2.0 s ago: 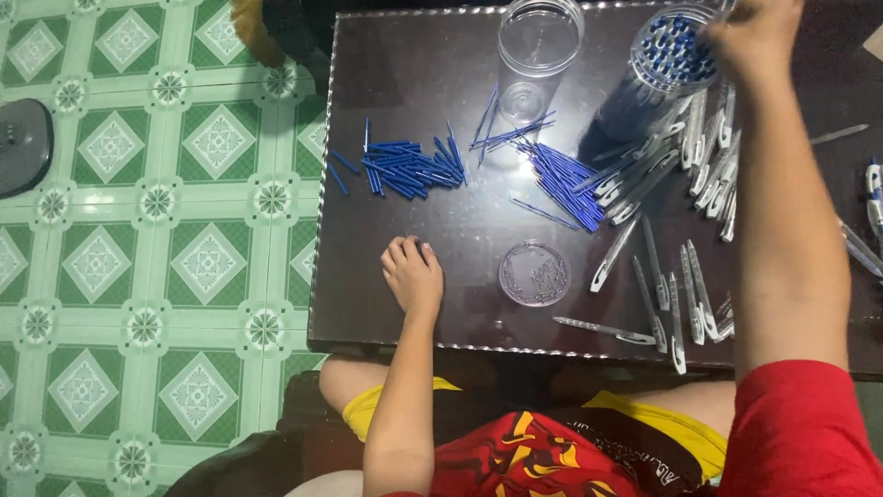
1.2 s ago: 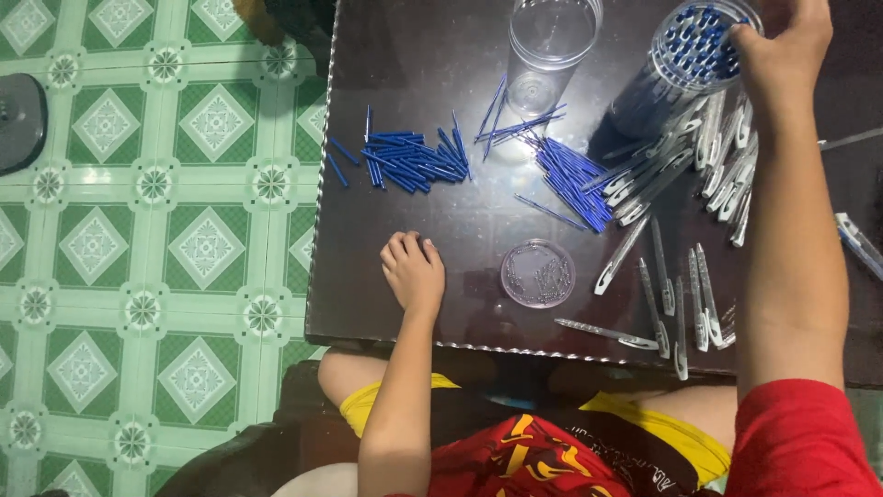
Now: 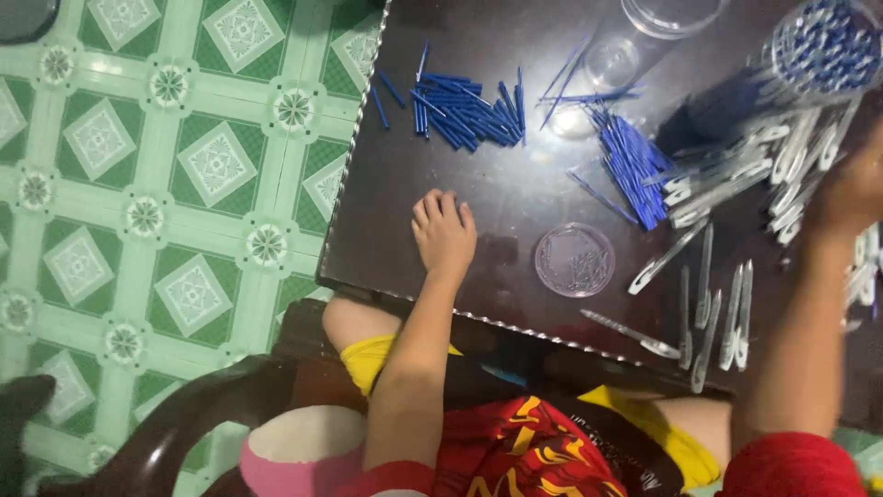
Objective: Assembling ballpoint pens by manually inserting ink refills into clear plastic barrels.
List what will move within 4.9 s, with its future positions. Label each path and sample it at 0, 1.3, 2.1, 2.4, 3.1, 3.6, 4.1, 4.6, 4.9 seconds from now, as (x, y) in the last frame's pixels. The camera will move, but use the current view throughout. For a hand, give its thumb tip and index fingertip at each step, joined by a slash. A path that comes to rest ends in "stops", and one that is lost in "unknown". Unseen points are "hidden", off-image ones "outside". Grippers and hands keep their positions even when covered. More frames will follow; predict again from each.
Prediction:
clear pen barrel with white clip: hidden (659, 346) (530, 485) (568, 394) (592, 307) (598, 293) (602, 294) (593, 315) (605, 310)
left hand: (462, 206)/(454, 202) (507, 234)/(504, 229) (569, 257)/(564, 251) (562, 258)/(555, 257) (545, 262)/(552, 252) (561, 266)/(560, 263) (576, 277)/(576, 258) (577, 276)/(577, 262) (578, 274)/(582, 263)
right hand: (872, 114)/(850, 119) (694, 359)/(699, 365) (544, 485)/(529, 479) (553, 401)/(538, 395) (574, 298)/(571, 271) (566, 280)/(580, 243) (580, 266)/(579, 268) (588, 261)/(582, 276) (584, 270)/(583, 265)

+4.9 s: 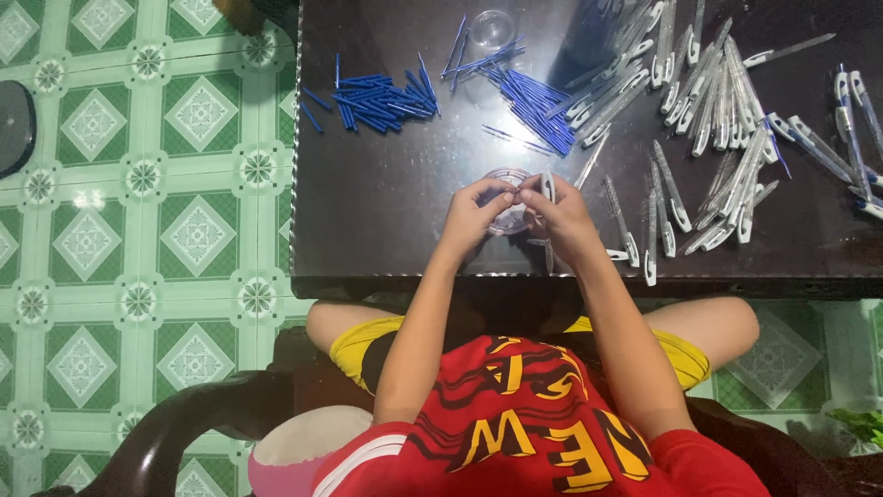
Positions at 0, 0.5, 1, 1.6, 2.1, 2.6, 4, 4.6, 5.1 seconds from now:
clear pen barrel with white clip: (549, 221) (554, 214) (553, 213) (558, 216) (548, 245) (551, 247) (600, 255) (552, 241) (544, 253)
thin blue ink refill: (517, 139) (517, 139) (517, 139) (517, 139) (517, 139) (517, 139) (515, 136) (482, 174) (470, 190)
left hand: (515, 194)/(516, 185) (522, 195)/(520, 189) (523, 191)/(521, 185) (516, 204)/(520, 196) (522, 224)/(523, 208) (523, 229)/(520, 220) (498, 140)/(503, 130) (485, 183)/(483, 185) (471, 194)/(476, 195)
right hand: (518, 189)/(520, 189) (526, 178)/(527, 199) (525, 188)/(527, 184) (547, 206)/(531, 190) (530, 239)/(513, 220) (537, 242)/(518, 227) (596, 212)/(598, 200) (537, 224)/(534, 210) (532, 243)/(525, 228)

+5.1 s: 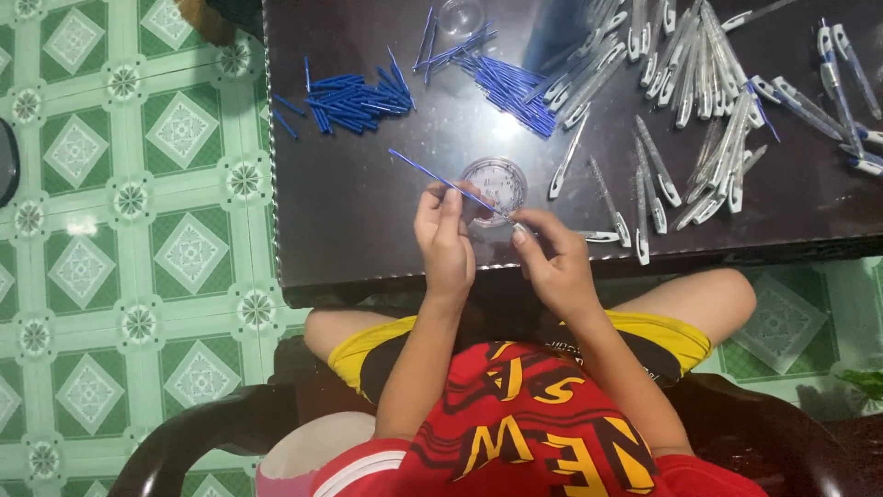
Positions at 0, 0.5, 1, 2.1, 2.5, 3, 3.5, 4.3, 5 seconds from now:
clear pen barrel with white clip: (530, 240) (527, 243) (521, 245) (525, 248) (531, 250) (529, 249) (519, 244) (509, 239) (540, 235)
thin blue ink refill: (450, 185) (446, 187) (452, 191) (438, 200) (449, 200) (481, 213) (486, 216) (485, 220) (514, 207)
left hand: (452, 189)/(458, 189) (450, 191)/(456, 192) (460, 199)/(466, 199) (445, 205)/(453, 203) (455, 205)/(461, 205) (484, 214)/(489, 215) (485, 215)/(490, 216) (493, 225)/(491, 226) (309, 116)/(285, 118)
right hand: (518, 232)/(509, 218) (512, 232)/(502, 216) (508, 239)/(498, 223) (514, 241)/(503, 226) (519, 242)/(507, 227) (517, 239)/(503, 220) (509, 238)/(493, 217) (496, 229)/(490, 218) (530, 225)/(527, 214)

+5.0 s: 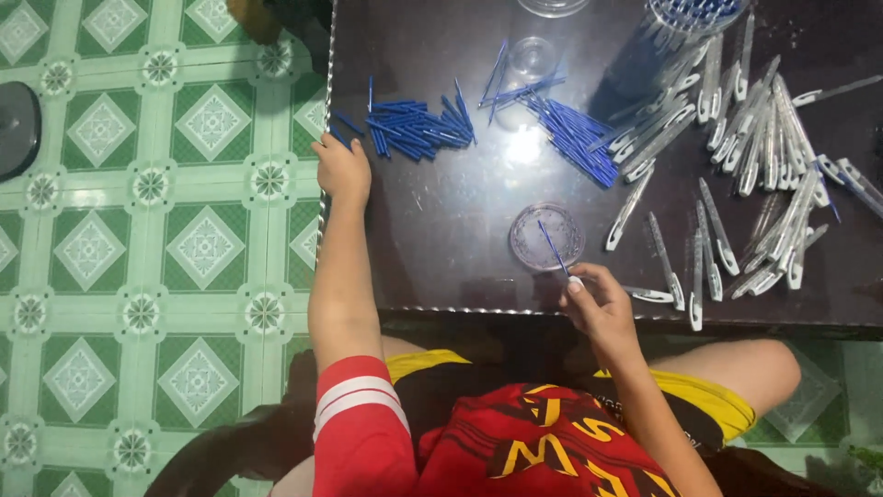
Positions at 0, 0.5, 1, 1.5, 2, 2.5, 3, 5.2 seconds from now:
clear pen barrel with white clip: (581, 293) (551, 291) (561, 313) (565, 330) (542, 346) (555, 343) (565, 345) hidden
thin blue ink refill: (563, 266) (524, 266) (529, 291) (533, 307) hidden hidden hidden hidden
short blue plastic tube: (335, 137) (397, 208) (456, 266) (480, 297) (489, 351) (518, 308) (537, 313) hidden
left hand: (354, 140)/(330, 139) (396, 215)/(393, 217) (435, 258)/(438, 253) (447, 268)/(458, 264) (483, 320)/(491, 319) (513, 294)/(507, 275) (527, 295)/(529, 285) (461, 213)/(436, 210)
right hand: (571, 282)/(569, 270) (534, 278)/(530, 268) (547, 309)/(537, 296) (553, 321)/(540, 313) (537, 347)/(506, 309) (542, 336)/(531, 265) (555, 339)/(544, 271) (661, 30)/(671, 9)

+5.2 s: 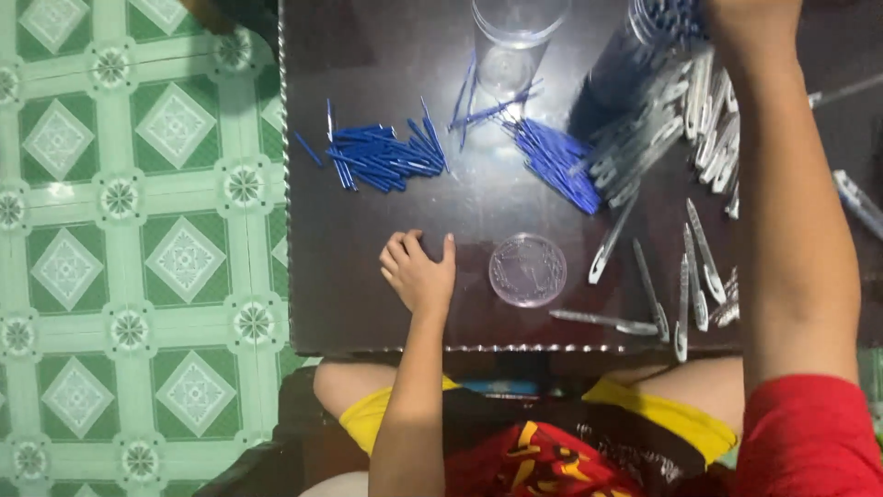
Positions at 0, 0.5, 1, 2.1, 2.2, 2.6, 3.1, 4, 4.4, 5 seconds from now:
clear pen barrel with white clip: (705, 251) (705, 251) (705, 251) (659, 344) (596, 395) outside (567, 332) (566, 342) (544, 358) (562, 356)
left hand: (447, 239)/(420, 236) (447, 241)/(420, 238) (446, 239)/(419, 236) (504, 260)/(508, 241) (511, 257)/(519, 243) (515, 250)/(521, 238) (515, 261)/(517, 258) (537, 326)/(552, 330) (529, 346)/(542, 349) (525, 344)/(537, 346)
right hand: (667, 38)/(679, 13) (661, 5)/outside (832, 73)/(851, 7) (664, 352)/(682, 355) (610, 401)/(620, 397) outside (571, 354)/(565, 340) (573, 363)/(559, 326) (553, 384)/(537, 350) (571, 381)/(557, 351)

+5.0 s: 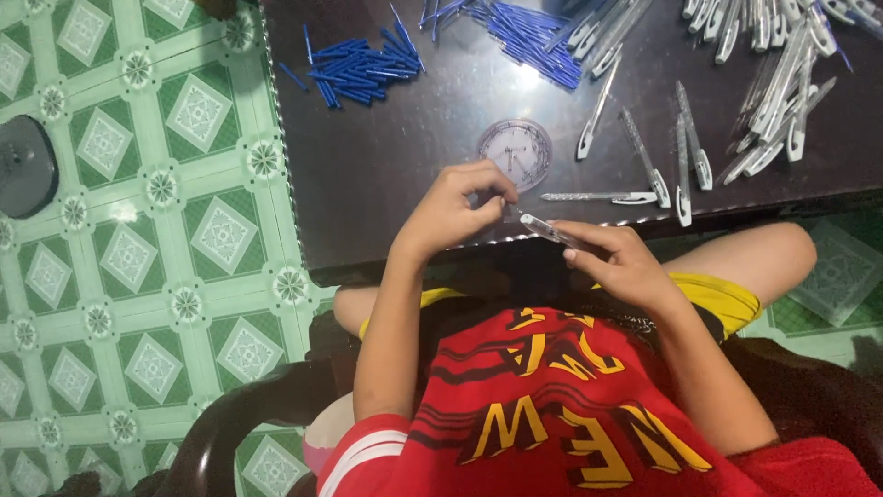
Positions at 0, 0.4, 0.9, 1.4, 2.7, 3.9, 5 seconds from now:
clear pen barrel with white clip: (563, 239) (557, 236) (562, 251) (627, 244) (533, 252) (520, 277) (534, 246)
thin blue ink refill: hidden hidden hidden hidden (448, 247) (442, 275) hidden
left hand: (504, 200)/(515, 200) (515, 210)/(530, 204) (546, 230)/(548, 215) (449, 34)/(432, 27) (386, 254)/(396, 254) (381, 280)/(393, 278) (516, 228)/(509, 246)
right hand: (568, 252)/(551, 224) (566, 254)/(545, 222) (559, 248)/(544, 226) (615, 244)/(615, 218) (532, 261)/(513, 236) (519, 282)/(496, 264) (524, 250)/(523, 228)

